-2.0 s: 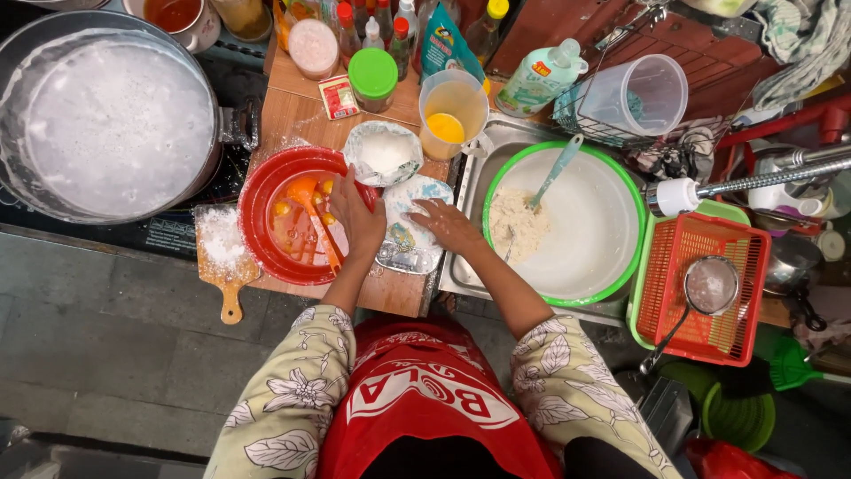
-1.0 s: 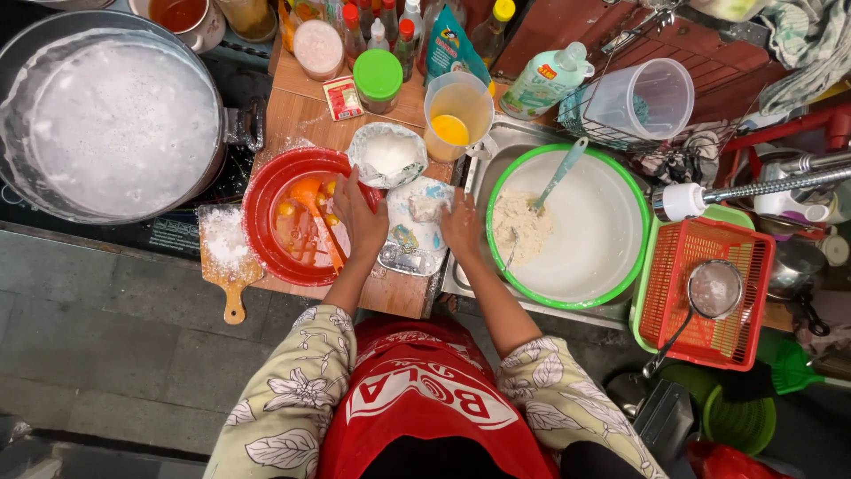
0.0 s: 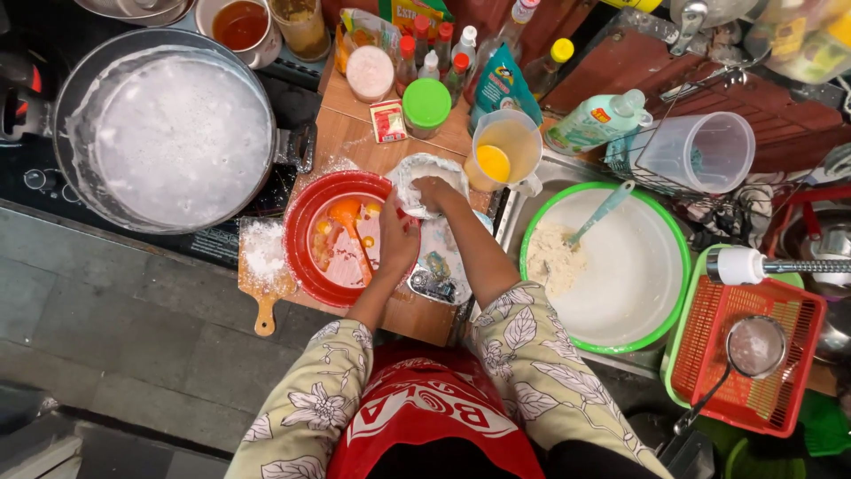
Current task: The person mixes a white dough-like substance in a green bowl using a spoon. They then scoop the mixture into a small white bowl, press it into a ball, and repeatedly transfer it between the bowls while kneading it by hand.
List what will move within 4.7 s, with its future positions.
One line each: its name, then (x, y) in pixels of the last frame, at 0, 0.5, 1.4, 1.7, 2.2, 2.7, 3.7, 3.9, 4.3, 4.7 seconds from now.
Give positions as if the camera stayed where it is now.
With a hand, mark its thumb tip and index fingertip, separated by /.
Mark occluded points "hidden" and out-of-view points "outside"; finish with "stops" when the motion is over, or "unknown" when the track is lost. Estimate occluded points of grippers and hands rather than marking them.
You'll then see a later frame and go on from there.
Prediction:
right hand: (420, 200)/(413, 184) (446, 191)/(447, 172) (460, 257)/(450, 237) (468, 236)/(474, 212) (468, 255)/(447, 240) (460, 237)/(459, 210) (452, 254)/(439, 236) (459, 244)/(461, 219) (460, 248)/(450, 233) (500, 219)/(473, 219)

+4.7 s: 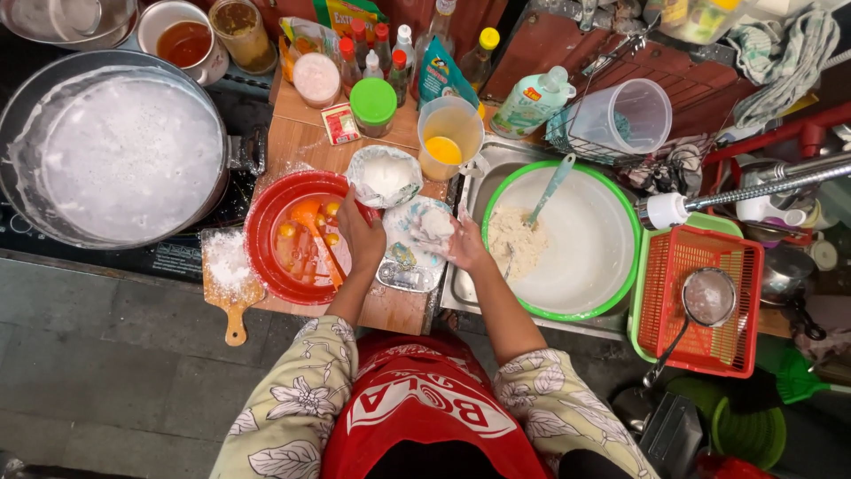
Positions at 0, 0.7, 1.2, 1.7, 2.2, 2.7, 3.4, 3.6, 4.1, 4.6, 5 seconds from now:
white dough ball: (435, 226) (430, 227) (432, 222) (414, 219) (422, 219) (417, 221) (427, 211) (429, 211) (452, 223) (524, 235) (528, 244)
left hand: (374, 221)/(352, 187) (375, 219)/(355, 182) (374, 218)/(356, 182) (392, 197)/(413, 196) (396, 198)/(419, 197) (396, 198)/(416, 198) (401, 183)/(410, 184) (405, 178)/(410, 164) (403, 192)/(404, 177) (465, 194)/(471, 183) (494, 203)/(500, 193)
right hand: (457, 204)/(432, 207) (439, 205)/(419, 205) (456, 191)/(418, 195) (441, 191)/(426, 192) (439, 191)/(428, 184) (436, 194)/(426, 189) (447, 192)/(424, 188) (440, 185)/(424, 190) (479, 189)/(440, 191) (550, 214)/(517, 207) (549, 223)/(526, 219)

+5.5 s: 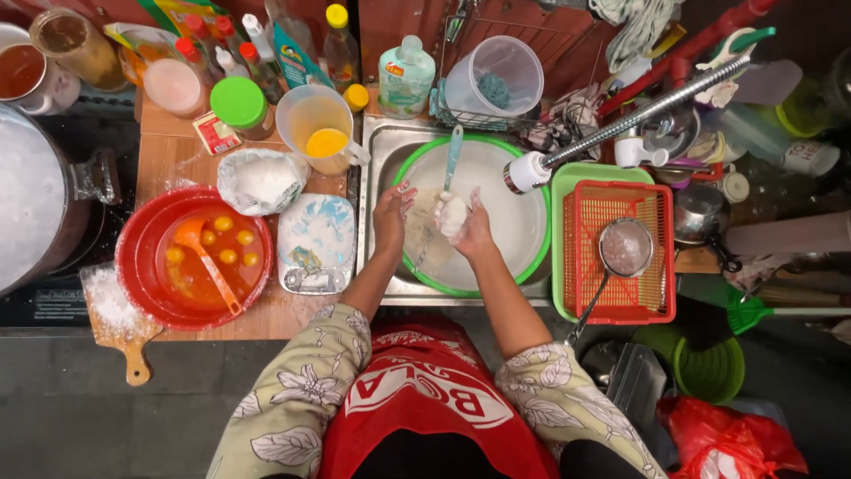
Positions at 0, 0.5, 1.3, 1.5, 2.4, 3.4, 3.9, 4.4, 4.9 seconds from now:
white dough ball: (452, 216) (448, 221) (406, 229) (366, 228) (234, 230) (334, 222) (412, 213) (420, 214) (427, 213)
left hand: (399, 195)/(406, 183) (406, 197)/(413, 183) (389, 199)/(407, 196) (350, 200)/(362, 197) (210, 201)/(224, 197) (322, 198)/(336, 192) (406, 185)/(423, 182) (419, 187)/(437, 193) (417, 185)/(435, 194)
right hand: (476, 188)/(441, 194) (464, 190)/(435, 198) (451, 190)/(447, 186) (413, 203)/(416, 191) (289, 202)/(276, 184) (331, 203)/(320, 183) (419, 231)/(412, 204) (425, 226)/(419, 205) (430, 226)/(428, 192)

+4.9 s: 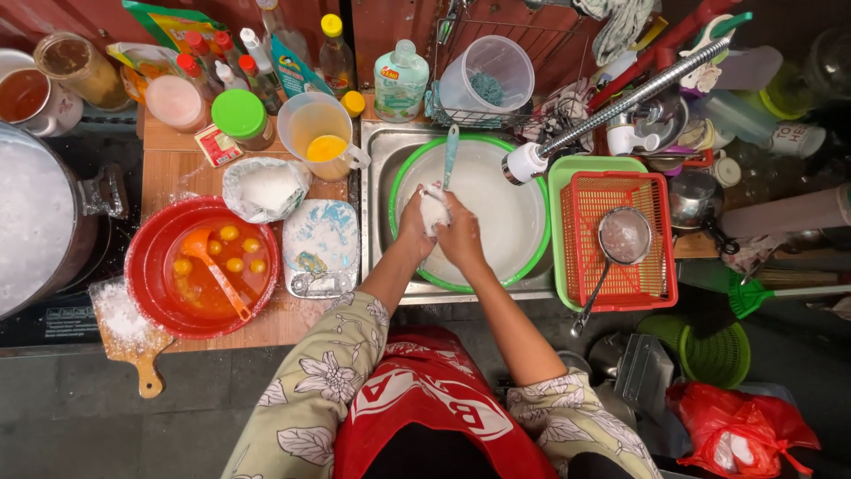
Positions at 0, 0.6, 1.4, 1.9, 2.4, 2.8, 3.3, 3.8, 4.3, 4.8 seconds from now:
white dough ball: (432, 210) (424, 215) (425, 217) (431, 210) (428, 214) (426, 212) (422, 218) (427, 220) (414, 228) (372, 228)
left hand: (421, 184)/(439, 192) (421, 186)/(438, 196) (425, 191)/(442, 193) (422, 181)/(447, 181) (418, 186)/(434, 193) (417, 181)/(438, 183) (421, 193)/(440, 194) (421, 191)/(438, 196) (410, 199)/(426, 200) (373, 203)/(381, 201)
right hand: (437, 222)/(433, 189) (432, 230)/(423, 198) (436, 228)/(429, 205) (444, 224)/(434, 191) (436, 226)/(424, 195) (435, 225)/(430, 198) (428, 223)/(415, 203) (435, 229)/(420, 191) (424, 236)/(418, 212) (383, 225)/(367, 214)

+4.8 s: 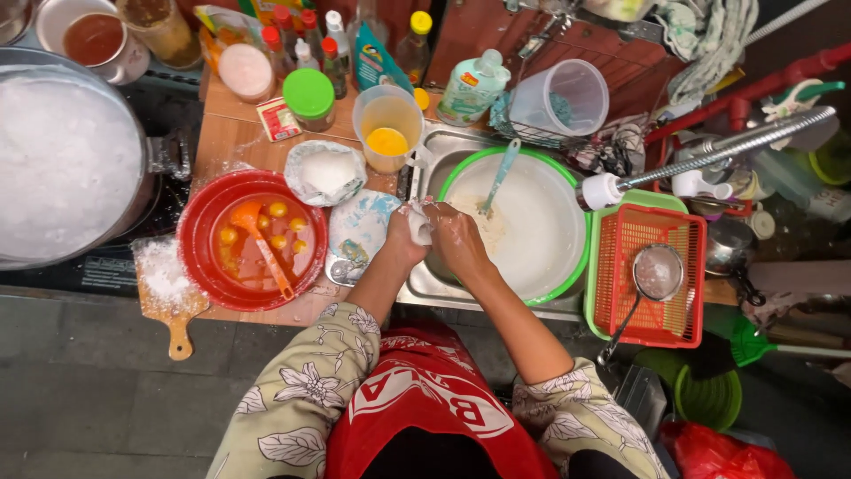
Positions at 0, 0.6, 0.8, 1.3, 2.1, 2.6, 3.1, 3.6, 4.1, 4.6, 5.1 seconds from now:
white dough ball: (419, 226) (350, 223) (328, 214) (300, 207) (342, 213) (424, 205) (481, 211) (477, 215) (476, 215) stops
left hand: (420, 202)/(429, 201) (340, 198)/(344, 194) (313, 190)/(322, 184) (287, 182)/(298, 173) (326, 186)/(337, 181) (417, 174)/(433, 177) (477, 176)/(492, 184) (480, 179)/(491, 190) (472, 187)/(496, 194) (463, 194)/(482, 201) (466, 190)/(482, 199)
right hand: (435, 226)/(420, 213) (372, 177)/(362, 159) (343, 183)/(333, 167) (329, 188)/(330, 170) (357, 182)/(348, 160) (441, 216)/(425, 182) (489, 213)/(493, 190) (489, 221)/(484, 191) (498, 217)/(499, 186) (479, 236)/(476, 205) (484, 237)/(481, 190)

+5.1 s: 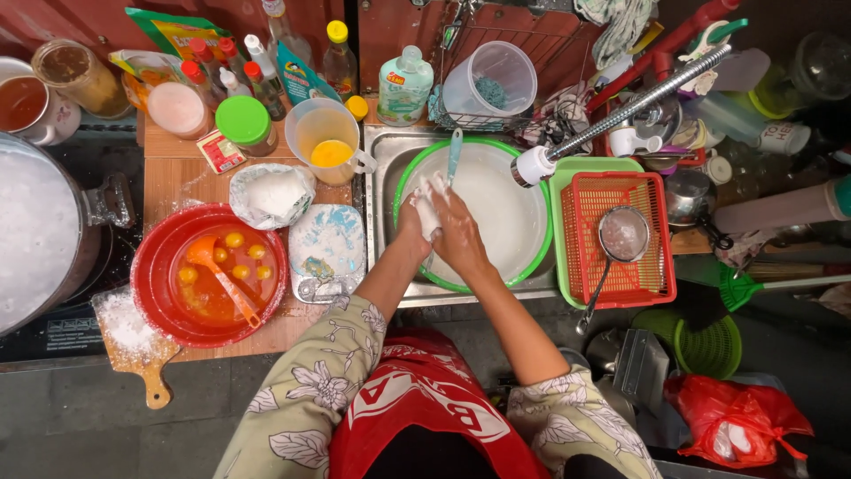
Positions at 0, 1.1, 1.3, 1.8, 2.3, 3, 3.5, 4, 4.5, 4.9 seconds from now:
white dough ball: (427, 216) (425, 220) (425, 222) (439, 212) (428, 224) (424, 230) (451, 207) (431, 228) (426, 237) (429, 239)
left hand: (419, 188)/(437, 194) (424, 196)/(439, 198) (423, 196)/(438, 199) (425, 178)/(449, 187) (429, 200)/(445, 202) (420, 205)/(437, 207) (428, 175)/(451, 185) (429, 208)/(449, 210) (429, 221)/(437, 224) (434, 217)/(446, 222)
right hand: (440, 230)/(426, 185) (439, 225)/(425, 204) (441, 229)/(429, 214) (444, 220)/(439, 190) (440, 227)/(429, 211) (435, 225)/(425, 222) (450, 207)/(448, 180) (443, 236)/(434, 209) (439, 239)/(430, 233) (438, 246)/(424, 218)

